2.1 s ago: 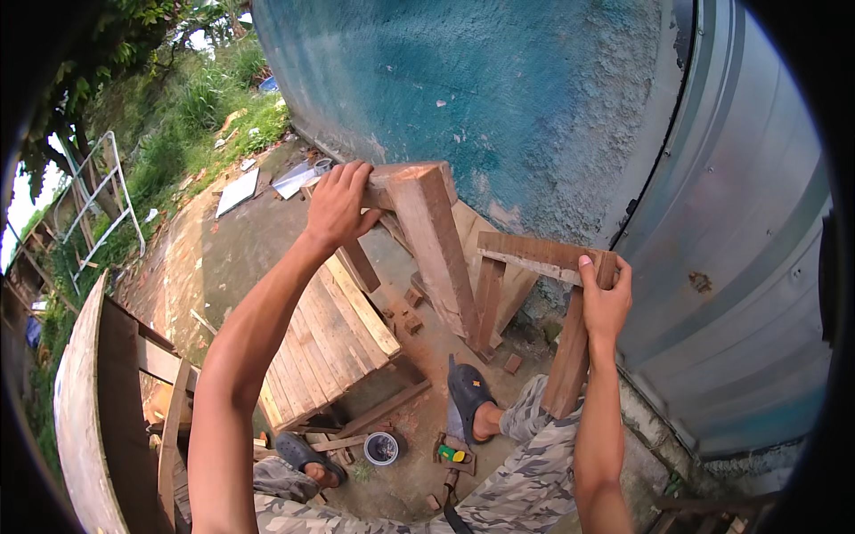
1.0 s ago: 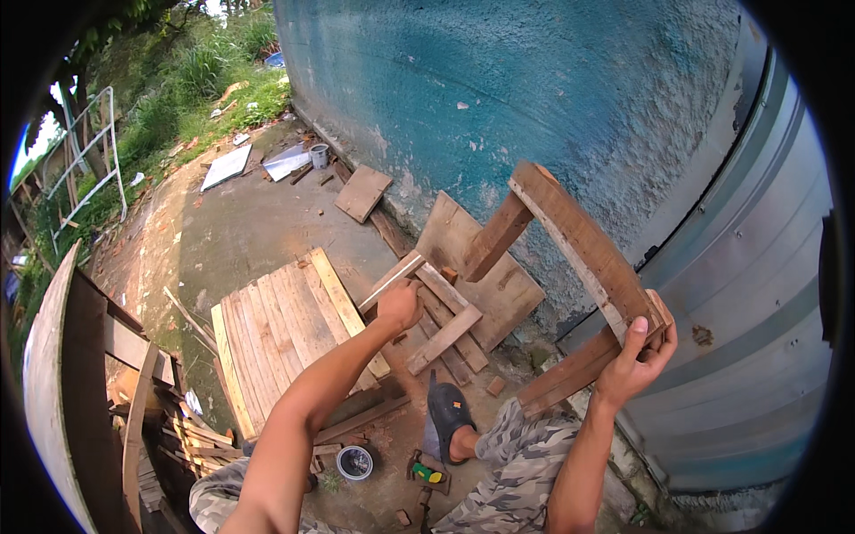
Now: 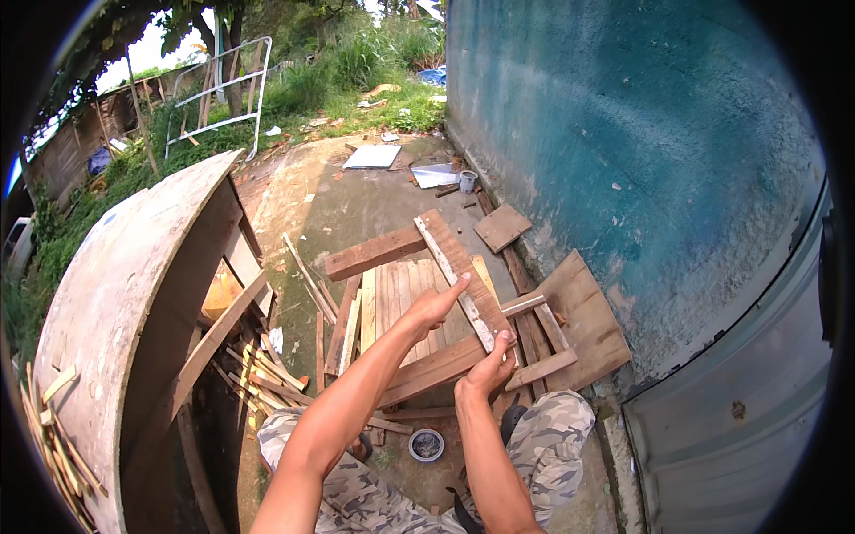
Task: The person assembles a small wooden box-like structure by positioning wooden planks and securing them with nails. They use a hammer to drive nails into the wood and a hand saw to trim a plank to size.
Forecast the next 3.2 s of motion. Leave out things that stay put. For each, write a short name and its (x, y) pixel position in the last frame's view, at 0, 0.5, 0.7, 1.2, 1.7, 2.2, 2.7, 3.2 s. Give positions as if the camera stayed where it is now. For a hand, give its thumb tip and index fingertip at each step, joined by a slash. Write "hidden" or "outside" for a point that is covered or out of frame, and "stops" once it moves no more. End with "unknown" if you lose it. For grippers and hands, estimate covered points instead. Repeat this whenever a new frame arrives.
U-shaped wooden frame with white-painted edge: (462, 280) (462, 313) (454, 331) (434, 357) (433, 372) stops
left hand: (469, 278)/(445, 303) (466, 336)/(453, 315) (444, 355)/(444, 330) (418, 373)/(428, 340) (378, 330)/(343, 316) (380, 336)/(357, 336) (379, 336)/(356, 333) (378, 343)/(357, 339)
right hand: (507, 332)/(503, 336) (483, 380)/(496, 372) (543, 334)/(549, 335) (511, 318)/(514, 324) (483, 325)/(504, 307) (478, 331)/(492, 311) (479, 331)/(496, 313) (479, 334)/(495, 336)

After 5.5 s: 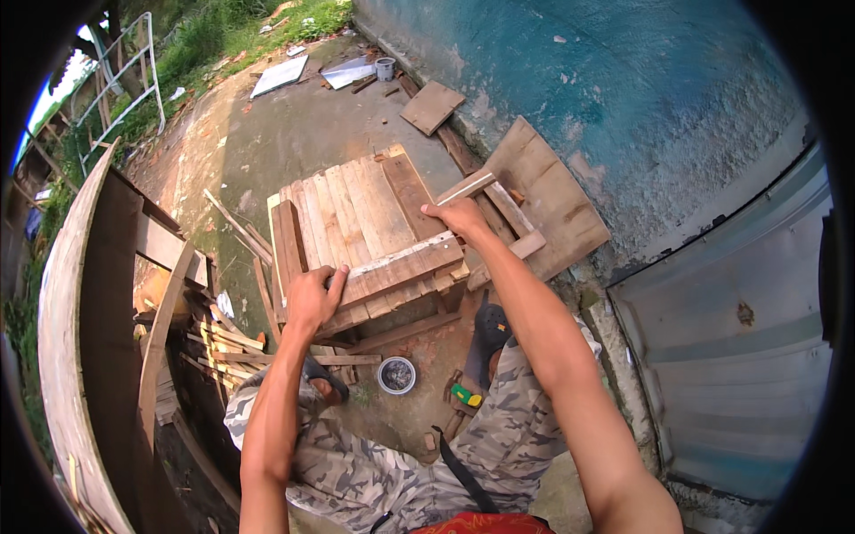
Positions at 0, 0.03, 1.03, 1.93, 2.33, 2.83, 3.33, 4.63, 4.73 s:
U-shaped wooden frame with white-painted edge: (395, 268) (395, 269) (364, 279) (364, 279) (364, 279) (364, 279) (362, 277) (375, 276) (376, 277)
claw hammer with green and yellow handle: (462, 394) (462, 394) (462, 394) (458, 389) (452, 385) (429, 366) (424, 231) (442, 237) (442, 237)
left hand: (343, 266)/(330, 279) (343, 265)/(331, 279) (409, 381)/(409, 382) (418, 377)/(417, 381) (410, 373)/(406, 377) (314, 339)/(311, 338) (302, 295)/(305, 302) (326, 262)/(325, 254) (324, 259)/(320, 245)
right hand: (421, 208)/(442, 222) (422, 207)/(442, 222) (490, 338)/(499, 336) (459, 401)/(473, 388) (456, 401)/(469, 392) (451, 379)/(457, 363) (433, 243)/(447, 212) (443, 249)/(460, 229) (444, 251)/(462, 229)

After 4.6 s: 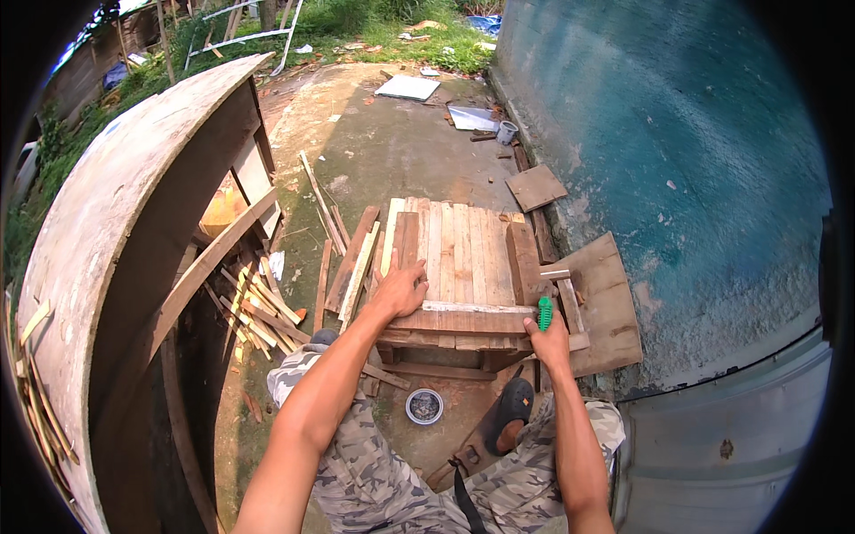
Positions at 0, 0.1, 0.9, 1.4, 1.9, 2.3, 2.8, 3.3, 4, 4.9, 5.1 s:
claw hammer with green and yellow handle: (545, 312) (545, 312) (546, 311) (540, 269) (542, 270) (540, 269) (556, 258) (455, 274) (442, 273) (566, 283) (565, 287)
left hand: (426, 286)/(423, 277) (426, 282)/(423, 268) (422, 281)/(421, 264) (419, 276)/(412, 273) (415, 274)/(408, 270) (417, 274)/(410, 272) (377, 263)/(376, 269) (388, 285)/(388, 288) (394, 285)/(394, 290) (386, 278)/(388, 283) (385, 278)/(387, 285)
right hand: (527, 321)/(544, 310) (527, 322)/(545, 311) (529, 317)/(545, 314) (517, 289)/(541, 285) (516, 288)/(535, 287) (515, 289)/(534, 287) (538, 261)/(553, 273) (459, 257)/(452, 262) (444, 256)/(438, 260) (546, 289)/(558, 293) (545, 300)/(553, 299)

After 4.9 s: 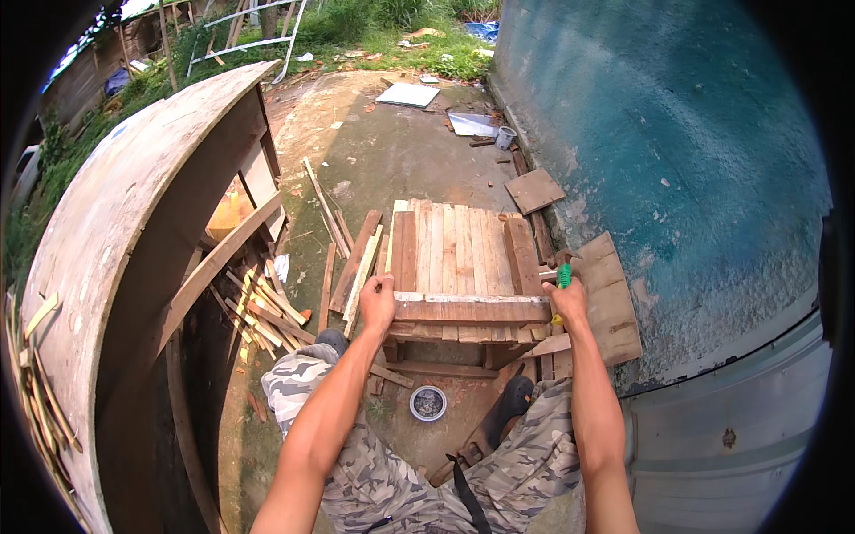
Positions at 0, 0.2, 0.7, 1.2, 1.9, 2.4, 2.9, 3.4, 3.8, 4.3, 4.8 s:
U-shaped wooden frame with white-painted edge: (468, 308) (469, 308) (470, 308) (471, 309) (471, 308) (470, 309) (484, 311) (480, 317) (479, 322) (471, 322) (468, 322)
plain U-shaped wooden frame: (570, 304) (570, 304) (570, 304) (570, 304) (570, 304) (570, 304) (570, 304) (570, 304) (572, 308) (569, 299) (565, 285)
claw hammer with green and yellow handle: (564, 278) (562, 282) (561, 287) (561, 290) (561, 290) (562, 292) (522, 398) (491, 413) stops
left hand: (389, 275)/(392, 281) (389, 276)/(390, 283) (390, 277)/(390, 283) (393, 278)/(390, 282) (395, 276)/(391, 280) (390, 275)/(387, 278) (443, 284)/(441, 279) (441, 288)/(431, 291) (441, 292)/(427, 296) (445, 294)/(429, 298) (452, 292)/(439, 296)
right hand: (545, 285)/(557, 289) (544, 296)/(552, 295) (543, 302)/(549, 298) (543, 303)/(550, 301) (544, 304)/(552, 300) (545, 300)/(550, 299) (507, 396)/(510, 400) (504, 390)/(509, 398) (572, 332)/(575, 360) (580, 329)/(576, 339) (562, 305)/(552, 320)

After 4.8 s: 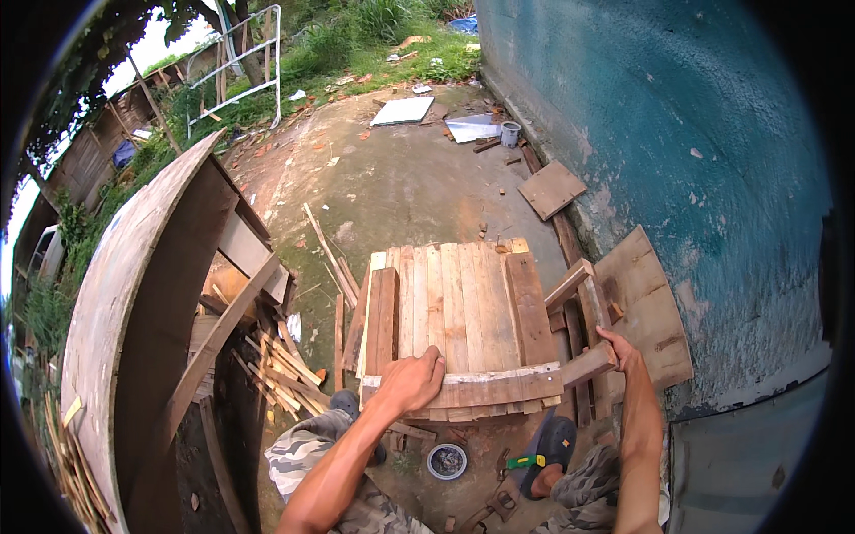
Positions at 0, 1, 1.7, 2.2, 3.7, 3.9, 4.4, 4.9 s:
U-shaped wooden frame with white-painted edge: (468, 388) (389, 302) (447, 361) (448, 377) (450, 368) stops
plain U-shaped wooden frame: (594, 310) (440, 389) (448, 407) (442, 417) (423, 424) (424, 424) (422, 421) (428, 416)
left hand: (442, 359)/(431, 362) (319, 275)/(319, 284) (417, 325)/(406, 324) (424, 346)/(414, 345) (340, 361)/(352, 371) (337, 366)/(346, 371) (331, 367)/(341, 371) (326, 363)/(337, 366)
right hand: (597, 328)/(588, 344) (513, 381)/(532, 335) (553, 382)/(557, 329) (561, 382)/(549, 338) (531, 395)/(545, 348) (534, 391)/(549, 347) stops

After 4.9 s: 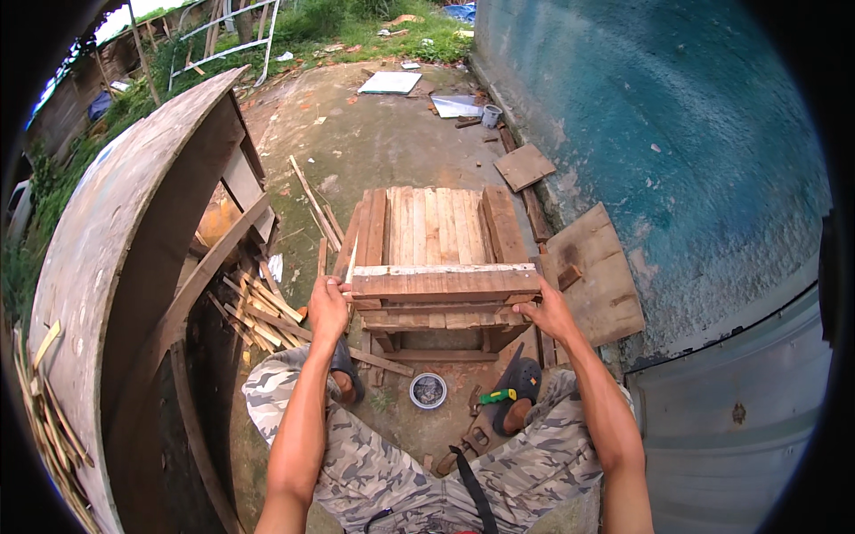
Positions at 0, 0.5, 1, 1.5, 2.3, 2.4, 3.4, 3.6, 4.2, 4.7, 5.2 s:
U-shaped wooden frame with white-painted edge: (446, 282) (444, 282) (445, 282) (443, 282) (435, 286) (436, 286) (443, 281) (445, 281) (443, 284) (436, 289) (410, 286)
plain U-shaped wooden frame: (445, 300) (444, 300) (445, 300) (444, 301) (436, 306) (437, 306) (442, 300) (443, 300) (443, 303) (435, 308) (412, 306)
left hand: (331, 278)/(338, 285) (367, 309)/(341, 302) (365, 308)/(340, 306) (364, 308)/(338, 307) (358, 312)/(336, 320) (358, 311)/(336, 321) (363, 310)/(344, 318) (364, 313)/(347, 318) (335, 269)/(325, 281) (371, 240)/(363, 248) (352, 237)/(341, 245)
right hand: (515, 307)/(525, 273) (519, 308)/(525, 279) (519, 305)/(523, 281) (519, 306)/(521, 281) (529, 315)/(516, 286) (529, 315)/(516, 286) (517, 306)/(520, 277) (519, 307)/(520, 280) (548, 251)/(541, 252) (509, 243)/(503, 248) (493, 243)/(486, 246)

